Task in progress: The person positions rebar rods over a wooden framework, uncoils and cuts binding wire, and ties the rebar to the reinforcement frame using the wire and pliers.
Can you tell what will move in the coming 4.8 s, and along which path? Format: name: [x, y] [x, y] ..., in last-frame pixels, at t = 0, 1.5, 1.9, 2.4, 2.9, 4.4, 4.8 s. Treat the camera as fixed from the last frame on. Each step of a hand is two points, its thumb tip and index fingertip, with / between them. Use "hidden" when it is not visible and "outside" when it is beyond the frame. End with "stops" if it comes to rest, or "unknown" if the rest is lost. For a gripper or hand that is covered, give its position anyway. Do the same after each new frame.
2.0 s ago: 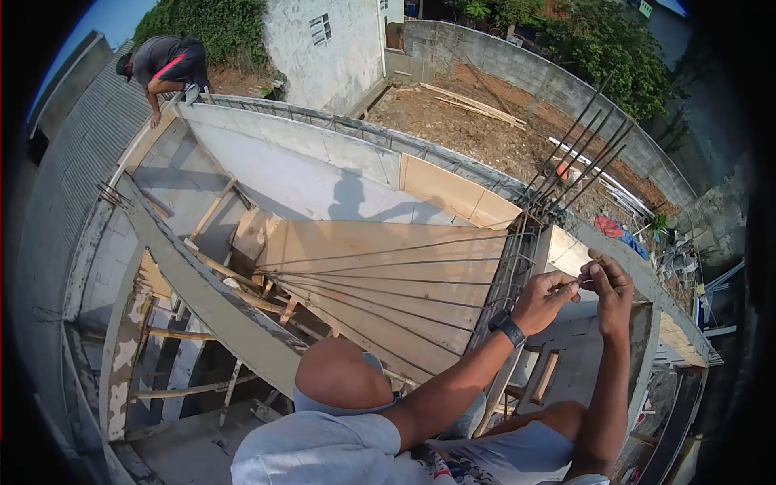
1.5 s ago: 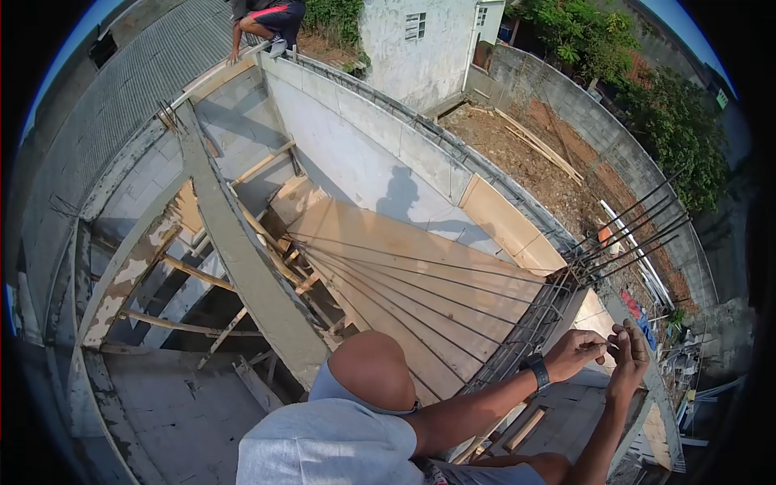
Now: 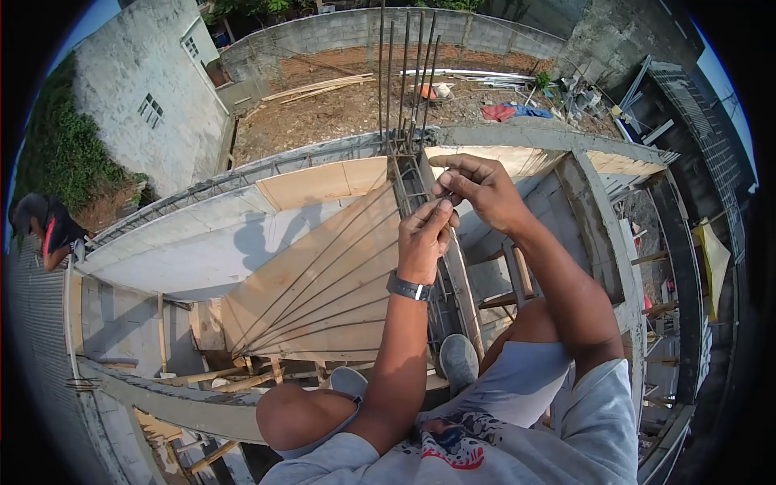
thin binding wire: [446, 198] [324, 248] [317, 253] [320, 263] [308, 263] [413, 219] [414, 221]
left hand: [446, 203]/[453, 210] [237, 247]/[240, 238] [234, 254]/[238, 244] [232, 256]/[234, 247] [226, 259]/[228, 250] [396, 206]/[403, 203] [405, 208]/[409, 202]
right hand: [447, 176]/[436, 165] [451, 219]/[457, 232] [440, 247]/[456, 260] [441, 263]/[462, 261] [440, 268]/[457, 267] [426, 221]/[437, 221] [432, 227]/[431, 222]

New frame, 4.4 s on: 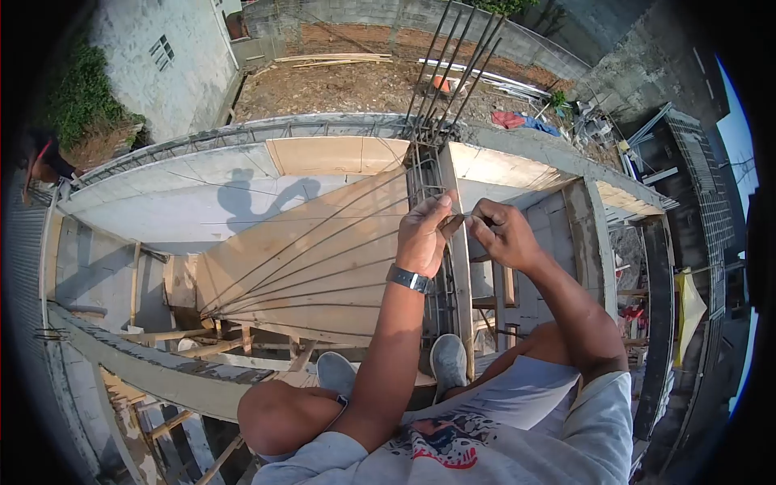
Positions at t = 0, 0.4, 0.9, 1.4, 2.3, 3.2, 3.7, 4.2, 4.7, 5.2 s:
thin binding wire: [458, 218] [458, 220] [462, 212] [457, 218] [452, 238] [434, 236] [428, 228] [431, 220] [429, 220] [419, 225]
left hand: [445, 201]/[449, 198] [453, 205]/[454, 198] [449, 200]/[453, 204] [458, 205]/[448, 213] [450, 229]/[435, 247] [422, 200]/[426, 228] [423, 194]/[419, 190] [423, 187]/[394, 163] [418, 189]/[395, 161] [410, 188]/[384, 164]
right hand: [472, 224]/[482, 226] [476, 231]/[473, 225] [478, 221]/[479, 218] [465, 226]/[468, 228] [463, 266]/[470, 261] [447, 266]/[470, 277] [451, 233]/[457, 258] [451, 250]/[464, 258] [442, 262]/[459, 259] [442, 266]/[464, 269]

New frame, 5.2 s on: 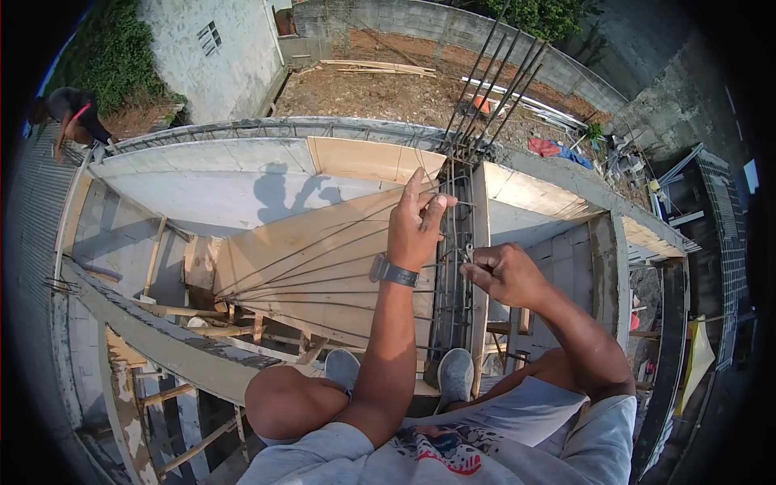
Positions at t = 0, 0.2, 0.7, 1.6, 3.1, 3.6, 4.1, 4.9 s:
thin binding wire: [449, 233] [449, 228] [450, 230] [449, 218] [443, 201] [420, 217] [421, 206] [410, 225]
left hand: [444, 197]/[422, 171] [445, 196]/[430, 174] [433, 192]/[432, 188] [416, 191]/[415, 187] [391, 192]/[391, 196] [363, 194]/[360, 209] [351, 187]/[340, 199] [356, 180]/[357, 182]
right hand: [465, 273]/[485, 279] [467, 274]/[482, 276] [474, 249]/[463, 253] [476, 225]/[472, 241] [520, 210]/[522, 224] [491, 249]/[503, 253] [520, 218]/[511, 240] [496, 289]/[506, 297]

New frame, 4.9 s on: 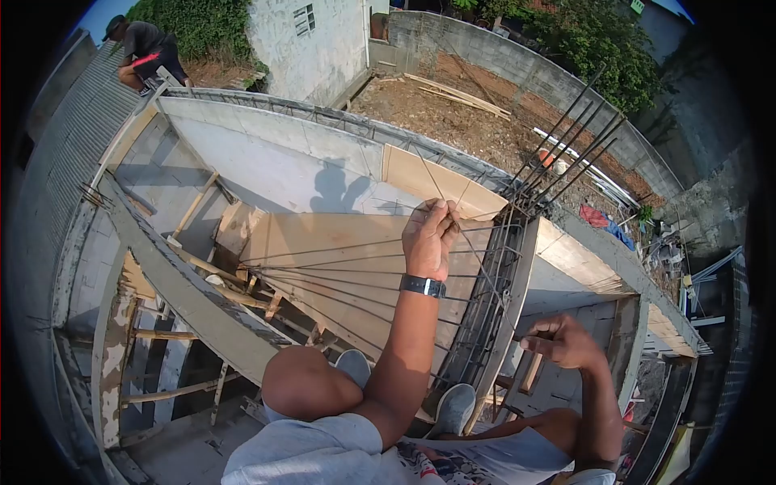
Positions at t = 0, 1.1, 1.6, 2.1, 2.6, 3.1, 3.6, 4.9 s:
thin binding wire: [475, 255] [467, 253] [472, 254] [479, 235] [478, 237] [467, 253] [482, 234] [487, 239]
left hand: [440, 200]/[438, 201] [423, 194]/[423, 188] [415, 195]/[419, 194] [403, 192]/[400, 188] [394, 190]/[392, 177] [411, 193]/[403, 187] [402, 191]/[403, 189] [389, 206]/[394, 199]
right hand: [531, 333]/[537, 343] [534, 343]/[539, 354] [566, 335]/[561, 344] [568, 283]/[561, 299] [575, 281]/[566, 294] [557, 336]/[551, 343] [581, 281]/[573, 297] [577, 276]/[582, 281]

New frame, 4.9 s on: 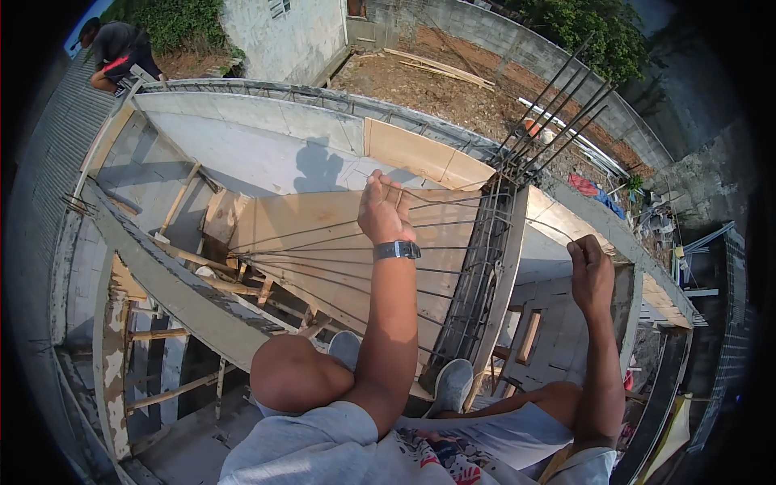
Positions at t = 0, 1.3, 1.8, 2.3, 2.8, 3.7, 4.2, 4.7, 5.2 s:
thin binding wire: [475, 209] [457, 260] [416, 255] [419, 237] [423, 267] [492, 230] [513, 220] [459, 255] [462, 184]
left hand: [369, 179]/[375, 172] [376, 182]/[380, 182] [341, 190]/[347, 190] [344, 189]/[356, 184] [347, 184]/[354, 179] [469, 195]/[473, 196] [499, 202]/[500, 198] [455, 201]/[449, 196] [487, 161]/[481, 155]
right hand: [573, 246]/[578, 251] [550, 337]/[548, 333] [509, 336]/[515, 341] [512, 309]/[514, 319] [483, 332]/[492, 344] [510, 253]/[507, 253] [531, 246]/[526, 253] [502, 300]/[513, 296] [479, 301]/[483, 296]

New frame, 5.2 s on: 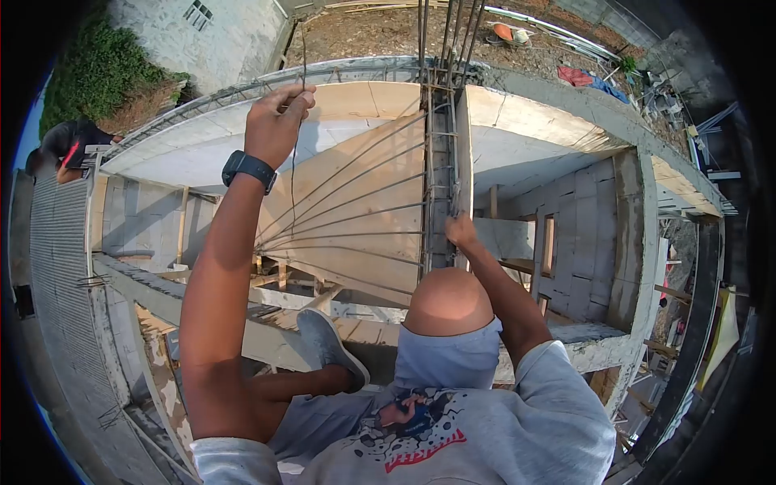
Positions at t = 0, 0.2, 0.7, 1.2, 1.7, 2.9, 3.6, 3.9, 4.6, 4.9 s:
thin binding wire: [297, 133] [316, 165] [324, 168] [339, 115] [356, 136] [492, 68] [504, 85] hidden hidden hidden
metal pliers: [455, 204] [457, 213] [451, 190] [424, 127] [388, 124] [431, 101] [438, 101] [445, 107] [455, 114] [458, 105]
left hand: [309, 96]/[311, 92] [328, 143]/[332, 138] [330, 127]/[332, 121] [339, 114]/[341, 112] [350, 127]/[353, 134] [463, 143]/[443, 144] [467, 134]/[455, 142] [466, 133]/[455, 142] [465, 140]/[449, 141] [455, 128]/[453, 132]
right hand: [445, 229]/[449, 222] [449, 234]/[453, 236] [463, 215]/[468, 198] [401, 143]/[428, 158] [407, 126]/[396, 116] [454, 93]/[452, 96] [459, 102]/[460, 105] [462, 113]/[464, 113] [456, 126]/[459, 128] [455, 117]/[455, 120]

